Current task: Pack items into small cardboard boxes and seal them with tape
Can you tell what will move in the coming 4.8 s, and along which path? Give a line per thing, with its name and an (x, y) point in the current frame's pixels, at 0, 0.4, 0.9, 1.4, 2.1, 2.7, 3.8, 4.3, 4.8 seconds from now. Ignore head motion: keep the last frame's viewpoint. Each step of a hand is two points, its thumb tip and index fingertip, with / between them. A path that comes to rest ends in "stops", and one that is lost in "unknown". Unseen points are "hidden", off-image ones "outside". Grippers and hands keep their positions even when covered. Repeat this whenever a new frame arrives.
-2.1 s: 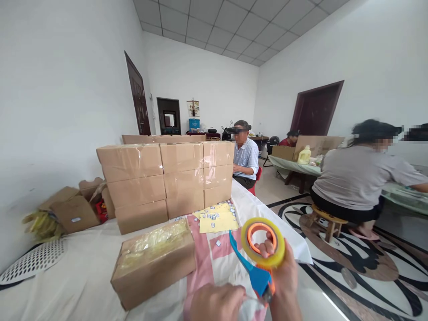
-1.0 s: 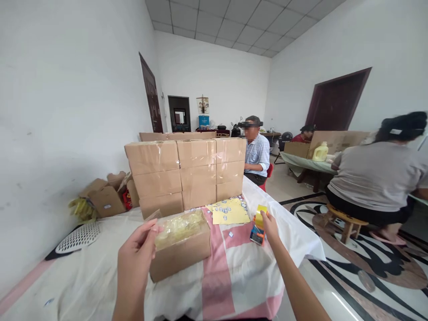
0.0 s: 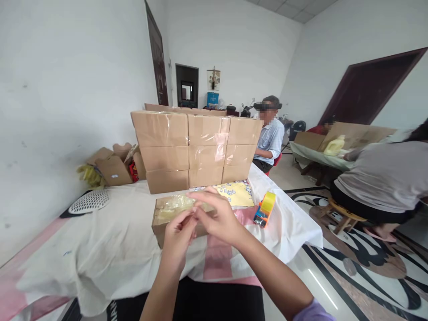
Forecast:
small taped cardboard box: (175, 218) (175, 218) (182, 213) (185, 213) (187, 209) (187, 211) (176, 210) stops
strip of clear tape: (195, 209) (202, 203) (199, 201) hidden hidden hidden hidden hidden hidden
small blue and white sticker: hidden hidden hidden hidden hidden (223, 194) (205, 216) (203, 214) (223, 203)
left hand: (199, 214)/(200, 214) (175, 214)/(185, 217) (202, 218)/(201, 208) (203, 223)/(200, 211) (203, 224)/(200, 212) (203, 224)/(199, 211) (172, 222)/(171, 214) stops
right hand: (196, 208)/(185, 200) (220, 198)/(217, 177) (196, 196)/(191, 187) (230, 180)/(233, 175) (226, 195)/(227, 193) (222, 196)/(222, 196) (206, 218)/(206, 218) (200, 217)/(198, 213) (232, 197)/(228, 199)

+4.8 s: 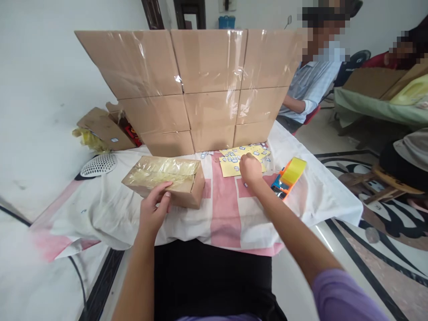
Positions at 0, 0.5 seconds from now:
small blue and white sticker: (232, 171) (252, 161)
right hand: (244, 164)/(239, 166) (256, 161)/(252, 159)

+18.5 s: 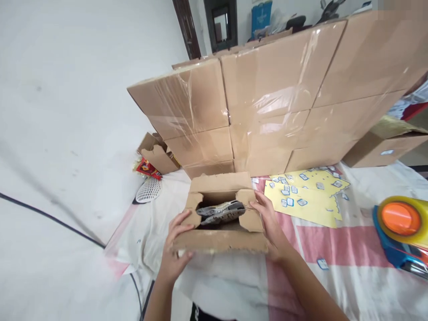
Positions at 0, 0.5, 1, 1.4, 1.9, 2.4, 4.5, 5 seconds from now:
blue and orange tape dispenser: (403, 232) (403, 232) (403, 232) (403, 232) (403, 232) (403, 232) (403, 232) (427, 245)
small cardboard box with worn flaps: (221, 218) (220, 212) (220, 213) (223, 214) (222, 212) (218, 213) (216, 209) (219, 213)
left hand: (191, 247)/(193, 231) (193, 215)/(182, 200) (239, 233)/(235, 204) (243, 231)/(231, 196) (243, 237)/(229, 201) (228, 223)/(229, 202) unknown
right hand: (252, 233)/(249, 204) (254, 209)/(257, 183) (255, 215)/(248, 198) (258, 216)/(253, 200) (258, 218)/(254, 200) (258, 219)/(254, 203) (259, 223)/(254, 208) outside

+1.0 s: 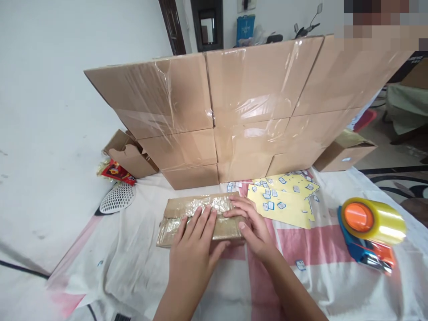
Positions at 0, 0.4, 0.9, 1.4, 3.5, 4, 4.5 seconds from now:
blue and orange tape dispenser: (369, 232) (369, 232) (369, 232) (369, 232) (369, 232) (380, 240) (345, 274)
left hand: (223, 242)/(219, 212) (226, 240)/(214, 203) (226, 248)/(212, 208) (211, 233)/(212, 209) unknown
right hand: (239, 223)/(233, 205) (242, 223)/(237, 206) (243, 226)/(239, 206) (243, 226)/(238, 209) (243, 230)/(238, 215) (413, 238)/(406, 229) (345, 255)/(334, 257)

